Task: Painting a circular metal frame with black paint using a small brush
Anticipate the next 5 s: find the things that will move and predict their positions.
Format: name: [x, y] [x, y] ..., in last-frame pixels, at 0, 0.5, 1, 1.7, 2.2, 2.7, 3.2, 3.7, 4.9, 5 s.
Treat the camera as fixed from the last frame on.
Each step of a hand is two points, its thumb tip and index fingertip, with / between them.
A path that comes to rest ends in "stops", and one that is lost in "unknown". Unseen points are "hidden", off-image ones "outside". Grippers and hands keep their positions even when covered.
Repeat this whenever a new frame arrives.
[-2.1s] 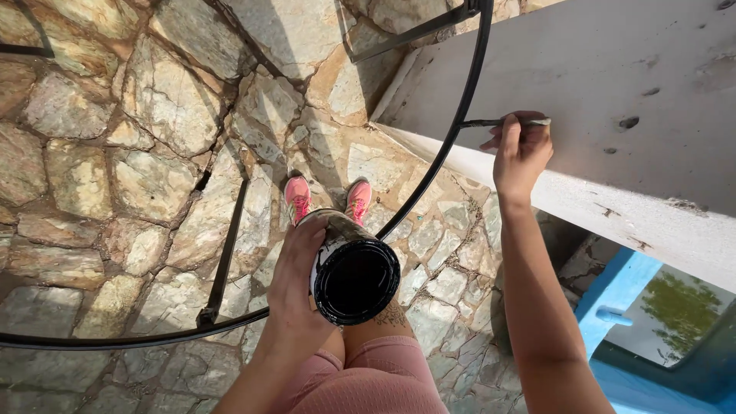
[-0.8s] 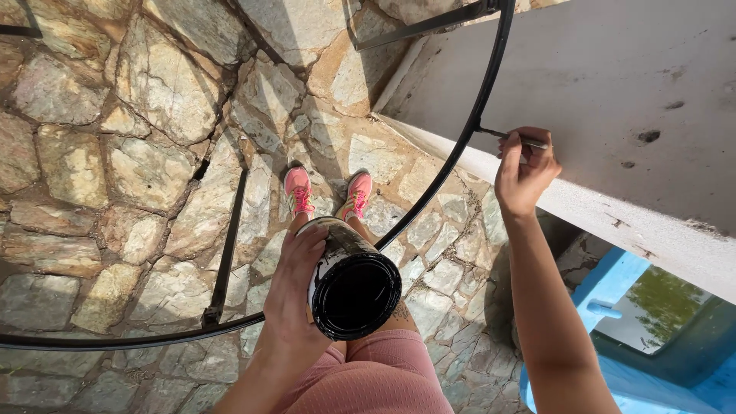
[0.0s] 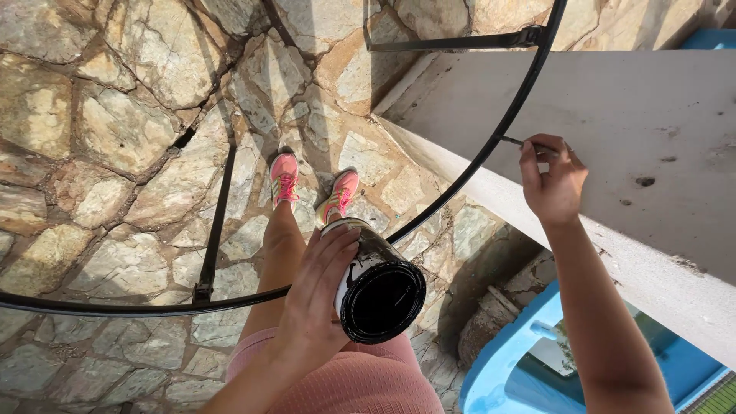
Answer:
open can of black paint: [376, 290] [339, 299] [315, 310] [302, 325] [338, 329] [391, 328] [419, 330] [425, 332] [434, 335] [439, 337]
small paintbrush: [529, 146] [526, 45] [540, 29] [493, 104] [536, 156] [555, 111] [487, 201] [482, 215] [513, 158] [533, 133]
left hand: [361, 292]/[356, 249] [317, 298]/[311, 262] [310, 314]/[286, 272] [309, 336]/[271, 287] [344, 347]/[308, 291] [393, 325]/[358, 298] [419, 328]/[390, 299] [429, 333]/[397, 301] [438, 330]/[409, 307] [443, 333]/[416, 309]
right hand: [534, 139]/[530, 140] [525, 57]/[540, 58] [564, 37]/[558, 28] [486, 111]/[505, 120] [538, 155]/[527, 157] [554, 116]/[550, 109] [496, 198]/[485, 199] [482, 215]/[480, 209] [522, 164]/[513, 159] [539, 139]/[532, 132]

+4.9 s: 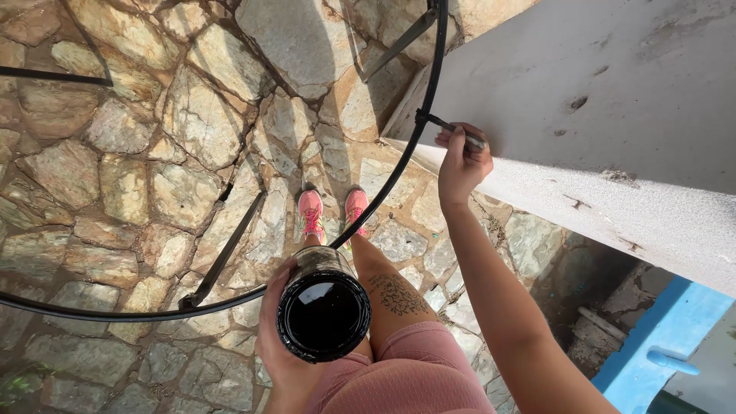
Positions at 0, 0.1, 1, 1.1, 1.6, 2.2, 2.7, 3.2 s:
open can of black paint: [323, 308] [326, 310] [319, 309] [317, 307] [309, 314] [317, 304] [351, 289] [379, 294]
small paintbrush: [451, 129] [461, 97] [467, 77] [476, 89] outside [473, 48] [540, 340] [482, 373]
left hand: [333, 306]/[285, 277] [335, 307]/[289, 278] [331, 309]/[278, 279] [338, 311]/[276, 278] [320, 310]/[269, 287] [335, 306]/[272, 278] [364, 295]/[299, 269] [388, 299]/[319, 281]
right hand: [462, 132]/[452, 130] [469, 101]/[460, 97] [483, 78]/[470, 75] [492, 83]/[478, 85] outside [483, 53]/[473, 49] [560, 348]/[536, 323] [471, 368]/[469, 355]

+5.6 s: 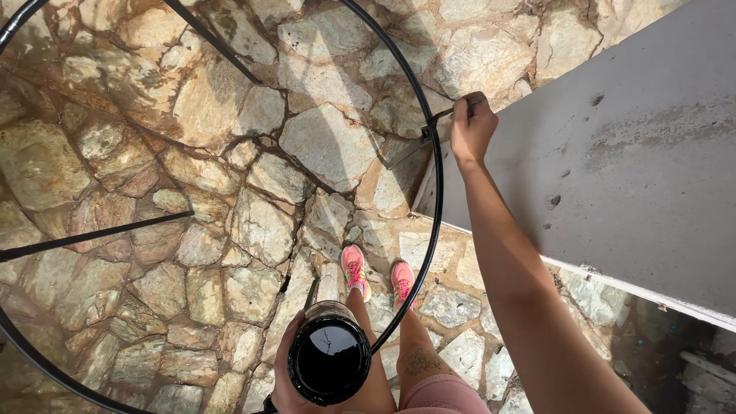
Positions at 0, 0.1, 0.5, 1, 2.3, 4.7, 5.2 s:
open can of black paint: hidden [327, 357] [315, 353] [295, 363] outside hidden hidden
small paintbrush: [455, 108] [446, 76] [449, 169] [428, 62] [468, 355] outside outside
right hand: [464, 101]/[459, 107] [451, 79]/[445, 79] [446, 159]/[449, 160] [424, 73]/[440, 67] [485, 350]/[476, 355] outside outside

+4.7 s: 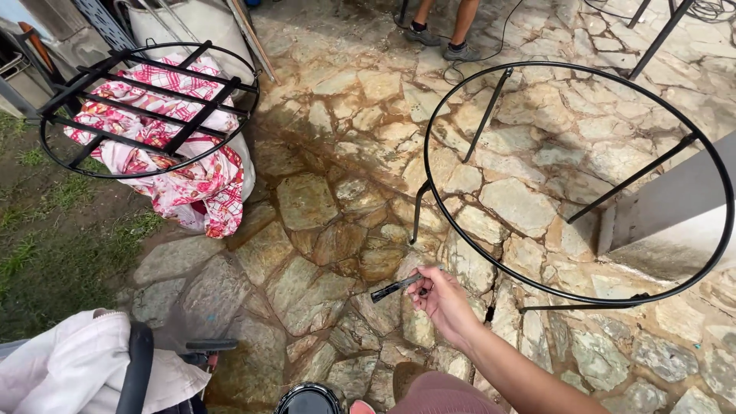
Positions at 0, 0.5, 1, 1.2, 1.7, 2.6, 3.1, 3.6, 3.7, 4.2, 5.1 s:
open can of black paint: hidden hidden [264, 156] [285, 105] [335, 40] [412, 40] [449, 27] outside outside outside outside
small paintbrush: [404, 283] [368, 190] [361, 92] [385, 73] [388, 41] [444, 34] [480, 51] [535, 42] [537, 47] [553, 61] [555, 49]
right hand: [421, 266]/[412, 273] [384, 178]/[383, 181] [374, 84]/[373, 86] [399, 69]/[397, 72] [395, 42]/[392, 38] [452, 29]/[445, 36] [492, 52]/[481, 49] [543, 43]/[538, 40] [546, 48]/[539, 45] [559, 57]/[553, 62] [557, 46]/[554, 52]

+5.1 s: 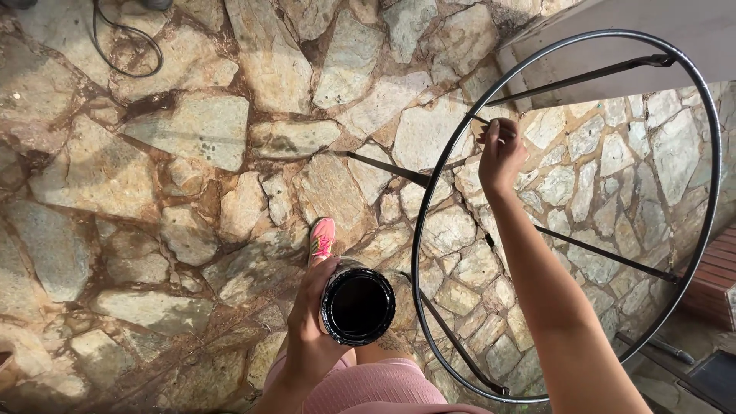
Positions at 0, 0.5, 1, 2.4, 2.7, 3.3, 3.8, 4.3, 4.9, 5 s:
open can of black paint: [357, 304] [363, 335] [374, 332] [441, 86] [440, 32] [439, 14] [416, 6] [406, 14] [408, 41] [408, 48]
small paintbrush: [490, 124] [420, 274] outside [526, 153] [520, 113] [463, 175] [490, 132] [518, 99] [484, 138] [522, 103]
left hand: [370, 320]/[329, 269] [382, 349]/[331, 305] [383, 346]/[343, 295] [434, 115]/[446, 27] [439, 55]/outside [437, 30]/outside [411, 16]/outside [404, 25]/outside [406, 61]/outside [406, 65]/[402, 1]
right hand: [495, 125]/[488, 127] [426, 271]/[422, 272] outside/[504, 398] [542, 157]/[531, 155] [533, 112]/[523, 113] [461, 163]/[457, 165] [492, 133]/[488, 130] [523, 99]/[517, 101] [492, 134]/[486, 140] [531, 101]/[521, 106]

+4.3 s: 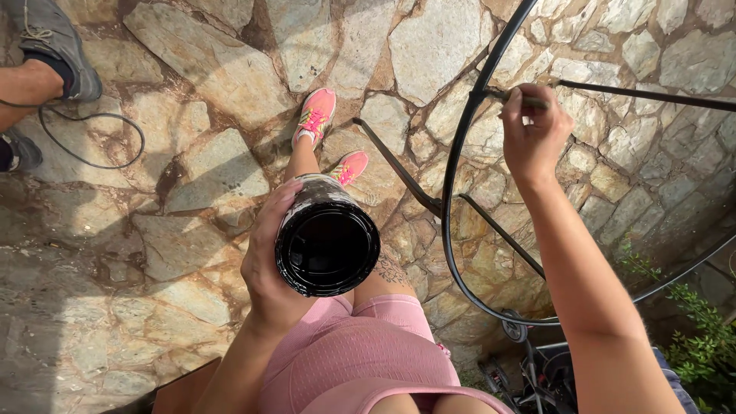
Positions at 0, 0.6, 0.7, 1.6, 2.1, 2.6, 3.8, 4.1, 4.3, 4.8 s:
open can of black paint: [325, 241] [343, 252] [347, 258] [384, 267] [387, 261] [389, 257] [443, 282] [535, 295] [570, 261] [636, 1]
small paintbrush: [512, 98] [483, 165] [518, 108] [570, 8] [548, 29] [485, 129] [577, 275] outside [705, 400] [692, 150]
left hand: [330, 239]/[290, 200] [353, 259]/[309, 215] [354, 263]/[314, 219] [382, 264]/[357, 228] [391, 261]/[358, 221] [385, 253]/[358, 216] [452, 300]/[422, 241] [526, 315]/[547, 245] [544, 281]/[598, 187] [575, 82]/outside
right hand: [518, 97]/[512, 100] [490, 162]/[486, 162] [529, 104]/[518, 109] [570, 8]/[561, 15] [562, 21]/[552, 33] [488, 121]/[487, 122] [589, 290]/[578, 270] outside outside/[688, 373] outside/[708, 147]

